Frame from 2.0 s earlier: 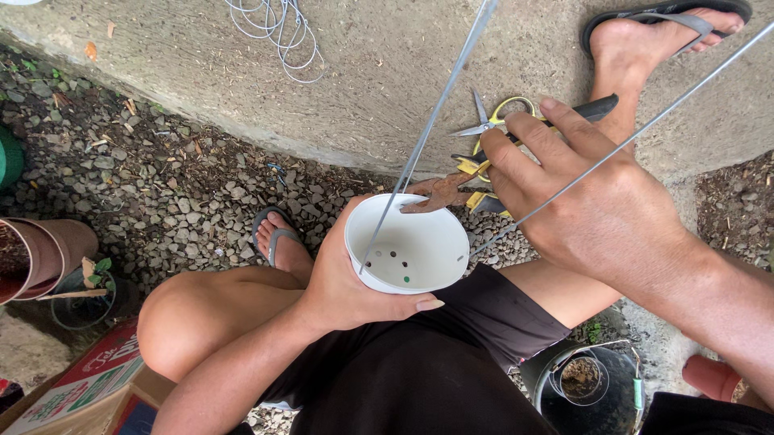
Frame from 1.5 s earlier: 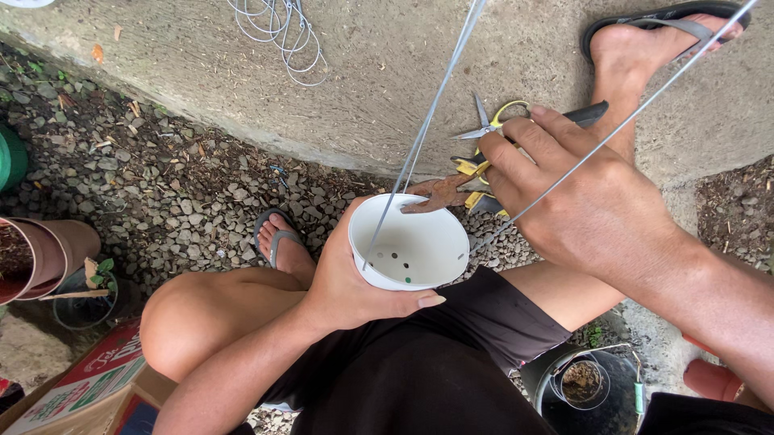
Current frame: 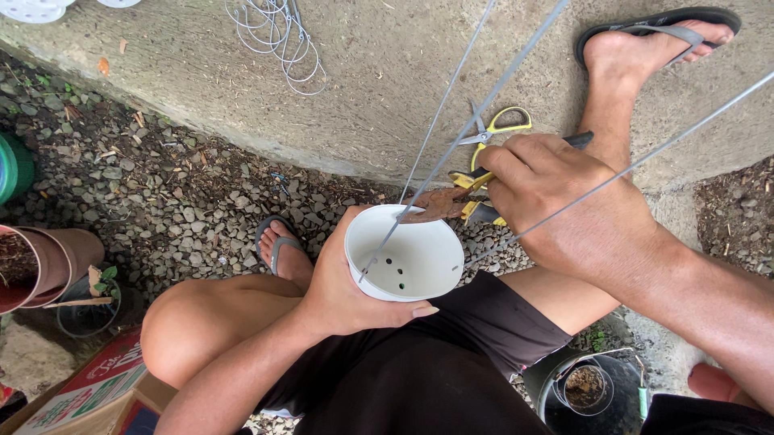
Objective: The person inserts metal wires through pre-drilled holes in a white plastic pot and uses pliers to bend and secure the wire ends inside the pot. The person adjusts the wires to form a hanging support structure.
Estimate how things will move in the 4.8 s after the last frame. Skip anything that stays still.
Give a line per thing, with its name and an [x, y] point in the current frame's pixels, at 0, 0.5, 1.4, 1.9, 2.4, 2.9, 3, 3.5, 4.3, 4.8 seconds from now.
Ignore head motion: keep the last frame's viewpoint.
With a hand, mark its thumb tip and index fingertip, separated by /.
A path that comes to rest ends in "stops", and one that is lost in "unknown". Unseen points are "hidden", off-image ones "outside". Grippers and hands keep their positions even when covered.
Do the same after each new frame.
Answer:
white plastic pot with hanger wires: [404, 253] [410, 252] [413, 253] [414, 256] stops
rusty pliers with yellow and black handles: [472, 196] [474, 190] [480, 195] [484, 206] [483, 210] [482, 214] [482, 214] [486, 211] [481, 212] [478, 214]
left hand: [424, 310]/[401, 215] [427, 310]/[408, 212] [429, 311]/[415, 216] [427, 318]/[422, 226] [426, 316]/[424, 229] [426, 318]/[424, 235] [426, 319]/[424, 235] [430, 319]/[425, 234] [429, 316]/[419, 233] [426, 318]/[411, 229]
right hand: [512, 209]/[509, 191] [508, 192]/[503, 165] [508, 198]/[507, 182] [533, 222]/[497, 199] [516, 223]/[511, 200] [519, 230]/[517, 213] [520, 229]/[517, 214] [520, 219]/[507, 201] [514, 223]/[512, 205] [515, 223]/[509, 210]

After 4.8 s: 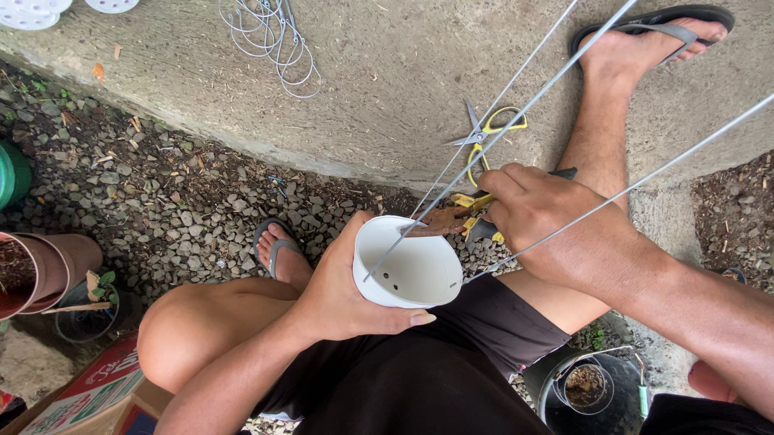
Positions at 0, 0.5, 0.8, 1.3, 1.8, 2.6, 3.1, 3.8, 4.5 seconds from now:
white plastic pot with hanger wires: [408, 262] [407, 265] [407, 265] [407, 268] [411, 273] [414, 279] [401, 261] [376, 265] [402, 259]
rusty pliers with yellow and black handles: [472, 215] [471, 214] [476, 214] [470, 212] [476, 215] [481, 218] [482, 188] [450, 131] [481, 209]
left hand: [421, 320]/[405, 231] [422, 322]/[398, 236] [421, 327]/[396, 232] [422, 332]/[397, 231] [424, 332]/[398, 238] [426, 340]/[403, 248] [409, 327]/[388, 225] [367, 324]/[387, 222] [409, 322]/[397, 217]
right hand: [508, 224]/[502, 211] [511, 233]/[497, 214] [499, 242]/[478, 212] [517, 220]/[498, 202] [521, 218]/[513, 205] [523, 224]/[509, 213] [488, 216]/[481, 195] [409, 197]/[407, 196] [520, 231]/[491, 214]

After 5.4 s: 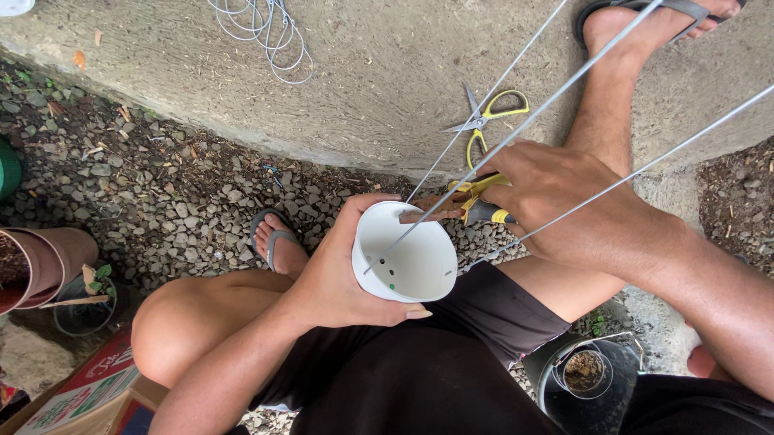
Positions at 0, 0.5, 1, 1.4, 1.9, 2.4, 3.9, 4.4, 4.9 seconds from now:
white plastic pot with hanger wires: [404, 251] [408, 254] [408, 257] [409, 256] [407, 256] [407, 261] [406, 272] stops
rusty pliers with yellow and black handles: [472, 199] [472, 206] [473, 207] [473, 206] [473, 206] [470, 210] stops
left hand: [417, 313]/[396, 200] [419, 315]/[400, 204] [421, 318]/[402, 208] [422, 315]/[402, 208] [418, 318]/[406, 202] [417, 321]/[410, 208] [409, 332]/[415, 223] stops
right hand: [522, 216]/[486, 192] [515, 223]/[494, 203] [515, 222]/[499, 204] [513, 224]/[495, 203] [515, 224]/[487, 197] [512, 225]/[491, 203] [507, 230]/[494, 218] [507, 227]/[484, 209] [513, 224]/[491, 210]

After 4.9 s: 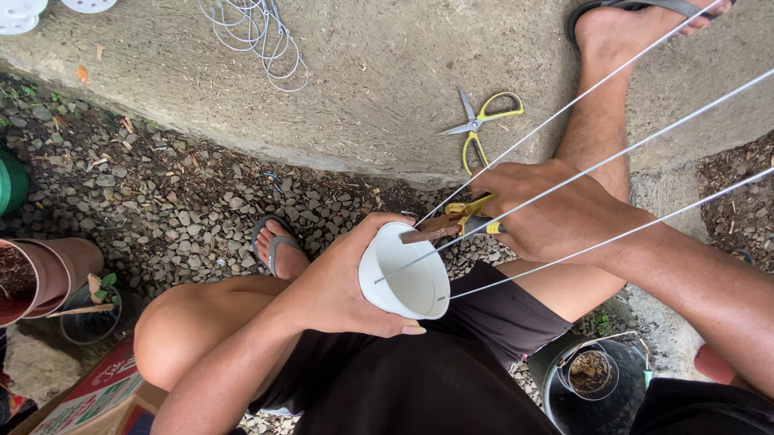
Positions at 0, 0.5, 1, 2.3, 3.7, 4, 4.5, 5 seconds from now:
white plastic pot with hanger wires: [404, 271] [403, 258] [394, 253] [360, 198] [364, 239] [369, 241] [377, 237] [389, 248]
rusty pliers with yellow and black handles: [464, 217] [466, 202] [465, 156] [441, 146] [423, 101] [410, 91] [443, 140] [452, 177]
left hand: [408, 330]/[411, 224] [413, 321]/[408, 204] [394, 320]/[387, 199] [352, 264]/[327, 137] [381, 302]/[354, 197] [383, 302]/[357, 203] [394, 298]/[357, 198] [407, 308]/[367, 206]
right hand: [508, 224]/[486, 211] [496, 228]/[468, 202] [433, 202]/[421, 189] [416, 176]/[383, 158] [383, 170]/[376, 153] [368, 171]/[371, 161] [439, 172]/[432, 151] [509, 184]/[477, 168]

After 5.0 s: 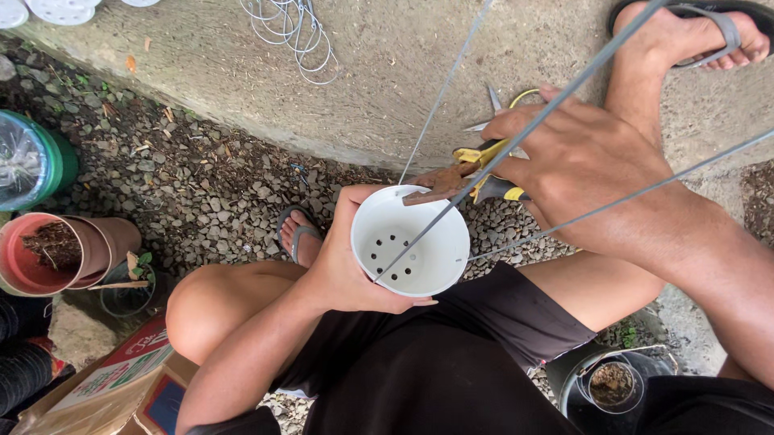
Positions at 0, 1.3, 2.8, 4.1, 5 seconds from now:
right hand: [537, 182]/[504, 165] [533, 173]/[514, 162] [520, 169]/[512, 157] [527, 163]/[514, 151] [521, 162]/[518, 151]

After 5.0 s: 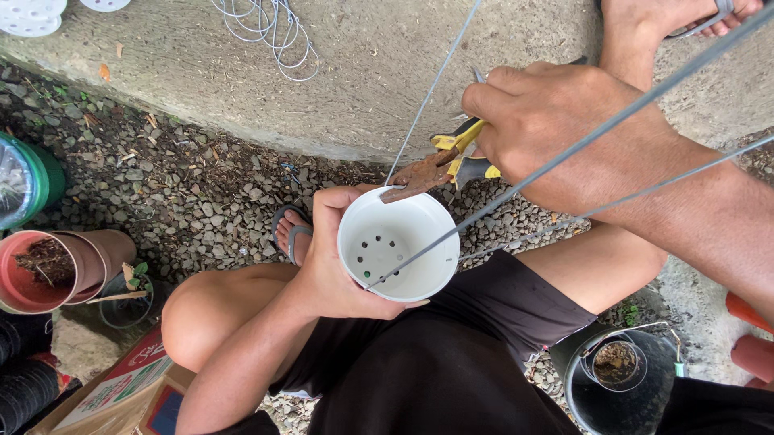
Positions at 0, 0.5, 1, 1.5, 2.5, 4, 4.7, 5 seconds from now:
white plastic pot with hanger wires: [398, 244] [397, 241] [401, 243] [401, 243] [385, 226] [407, 166] [389, 158] [377, 149]
rusty pliers with yellow and black handles: [461, 157] [465, 151] [451, 154] [451, 154] [408, 66] [440, 41] [462, 69] [493, 110]
left hand: [420, 297]/[369, 201] [415, 299]/[364, 200] [416, 299]/[371, 200] [416, 299]/[369, 201] [400, 286]/[371, 166] [429, 202]/[336, 156] [401, 214]/[329, 116] [409, 207]/[320, 108]
right hand: [508, 149]/[504, 137] [519, 141]/[512, 135] [505, 132]/[511, 129] [497, 141]/[509, 129] [382, 149]/[375, 134] [435, 72]/[406, 96] [453, 105]/[410, 97] [424, 138]/[424, 124]

